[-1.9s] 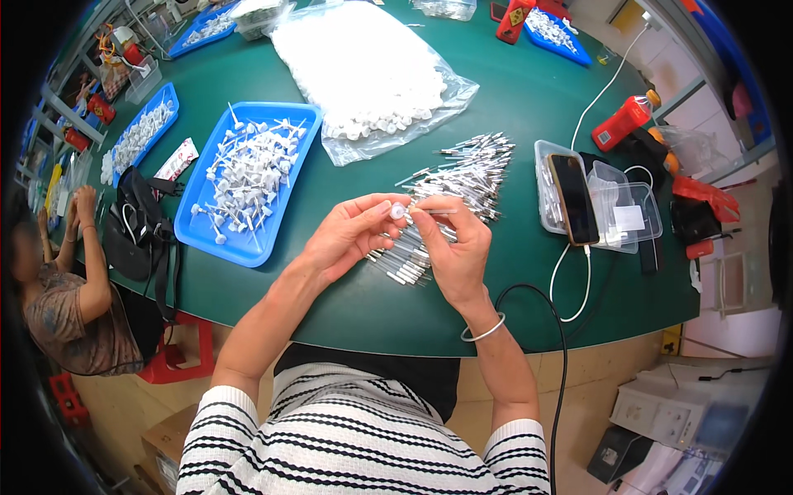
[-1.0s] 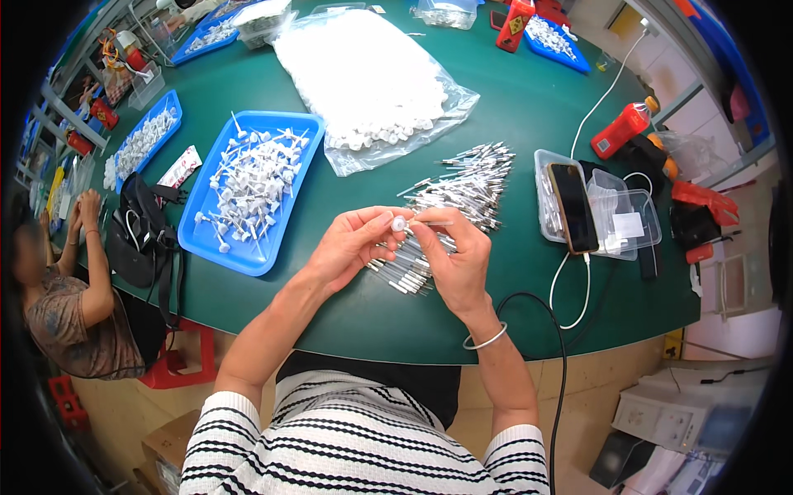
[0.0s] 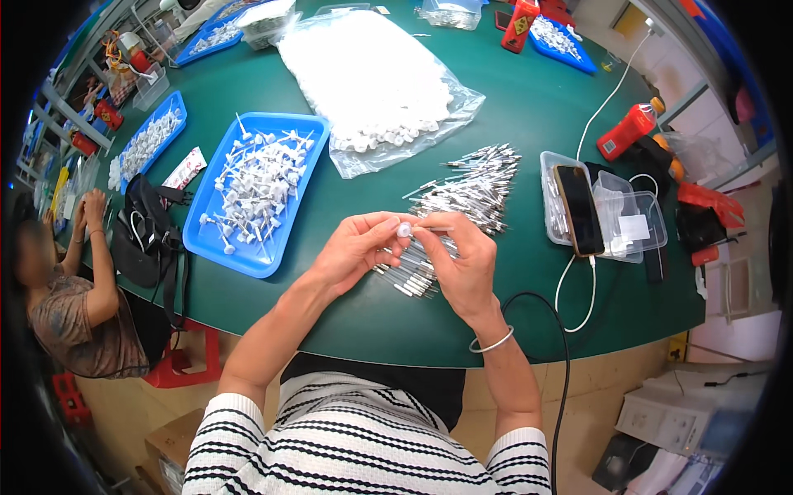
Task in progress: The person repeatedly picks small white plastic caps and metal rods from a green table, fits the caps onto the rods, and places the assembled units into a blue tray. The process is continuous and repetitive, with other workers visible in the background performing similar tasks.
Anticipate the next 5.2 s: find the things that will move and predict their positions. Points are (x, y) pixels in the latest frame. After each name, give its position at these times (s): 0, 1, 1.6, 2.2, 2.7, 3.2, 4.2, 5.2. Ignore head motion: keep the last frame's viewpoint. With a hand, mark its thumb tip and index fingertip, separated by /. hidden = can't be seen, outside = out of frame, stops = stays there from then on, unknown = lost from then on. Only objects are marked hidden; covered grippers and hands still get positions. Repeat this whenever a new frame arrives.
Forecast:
left hand: (395, 221)/(416, 222) (395, 219)/(413, 219) (394, 221)/(413, 220) (395, 220)/(412, 216) (396, 216)/(413, 213) (400, 221)/(415, 216) (399, 223)/(404, 206) (401, 232)/(405, 219)

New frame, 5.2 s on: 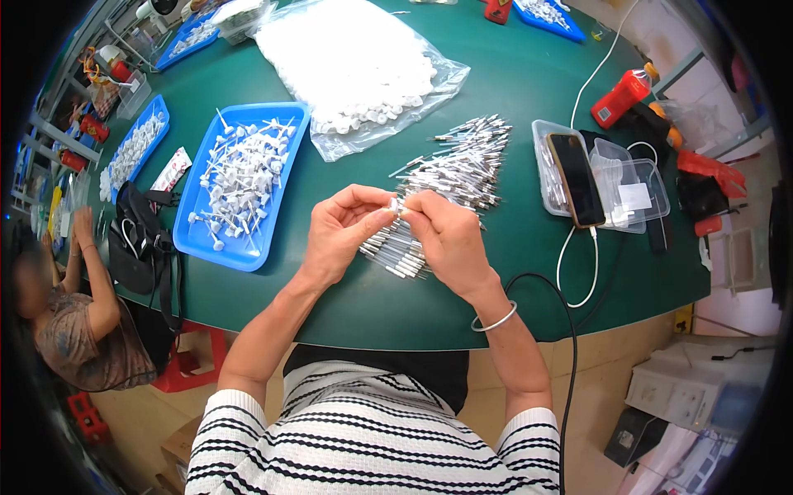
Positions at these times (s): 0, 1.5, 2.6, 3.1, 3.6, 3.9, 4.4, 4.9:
left hand: (387, 213)/(391, 198) (386, 212)/(384, 201) (385, 213)/(377, 212) (386, 210)/(384, 212) (383, 204)/(393, 209) (375, 198)/(385, 208) stops
right hand: (407, 215)/(413, 216) (412, 209)/(414, 199) (405, 217)/(407, 205) stops

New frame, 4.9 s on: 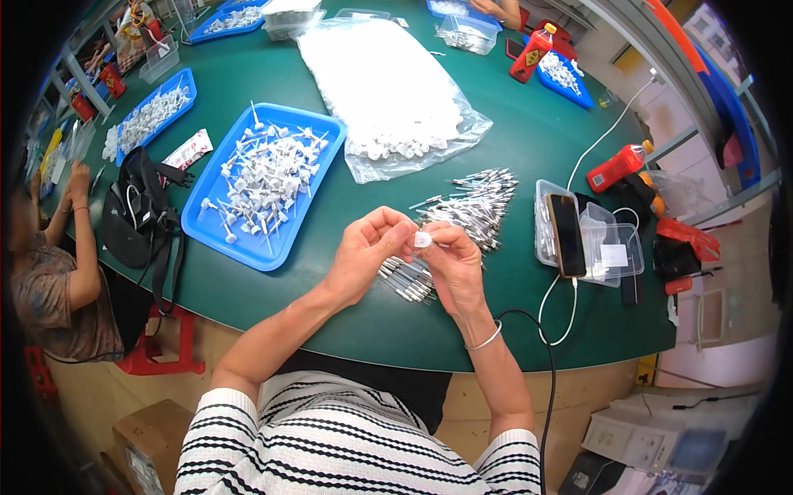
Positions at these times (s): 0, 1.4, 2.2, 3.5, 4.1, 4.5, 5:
thin metal rod with white sleeve: hidden hidden hidden (468, 213) (453, 223) (463, 224) (459, 230)
left hand: (405, 225)/(413, 234) (404, 227)/(408, 237) (354, 181)/(353, 172) (404, 150)/(404, 146) (420, 229)/(418, 221) (415, 223)/(427, 214) (415, 222)/(426, 215)
right hand: (423, 251)/(430, 241) (428, 248)/(430, 241) (492, 219)/(493, 202) (453, 222)/(458, 216) (451, 225)/(442, 219) (453, 225)/(449, 221) (446, 229)/(446, 227)

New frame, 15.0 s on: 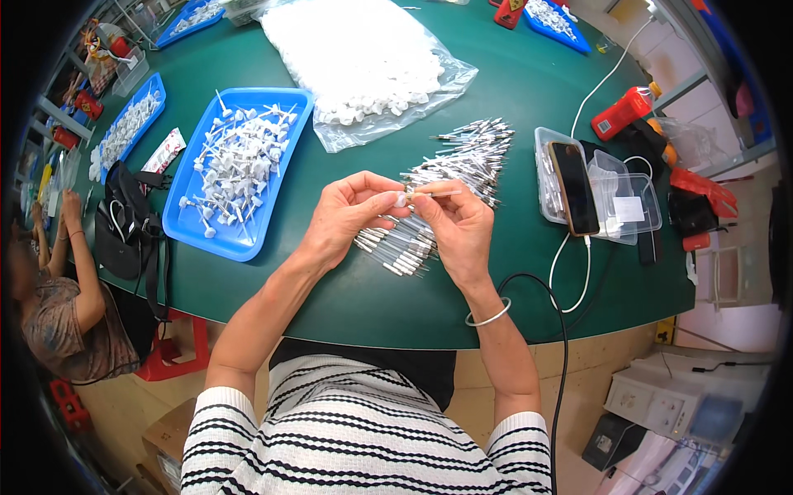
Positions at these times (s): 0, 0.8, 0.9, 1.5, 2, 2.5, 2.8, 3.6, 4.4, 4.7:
thin metal rod with white sleeve: (432, 194) (429, 199) (429, 199) (433, 198) (430, 204) (412, 198) (411, 201) hidden hidden hidden
left hand: (394, 194)/(399, 189) (392, 193)/(396, 187) (392, 193)/(397, 187) (391, 193)/(398, 188) (392, 198)/(397, 180) (390, 198)/(396, 179) (389, 199)/(396, 186) (396, 213)/(398, 192) stops
right hand: (418, 197)/(418, 193) (414, 202)/(413, 194) (414, 201)/(414, 193) (415, 199)/(415, 199) (413, 204)/(411, 197) (412, 205)/(417, 206) (413, 204)/(415, 209) (412, 211)/(406, 207) (413, 208)/(407, 195) (411, 209)/(407, 198)

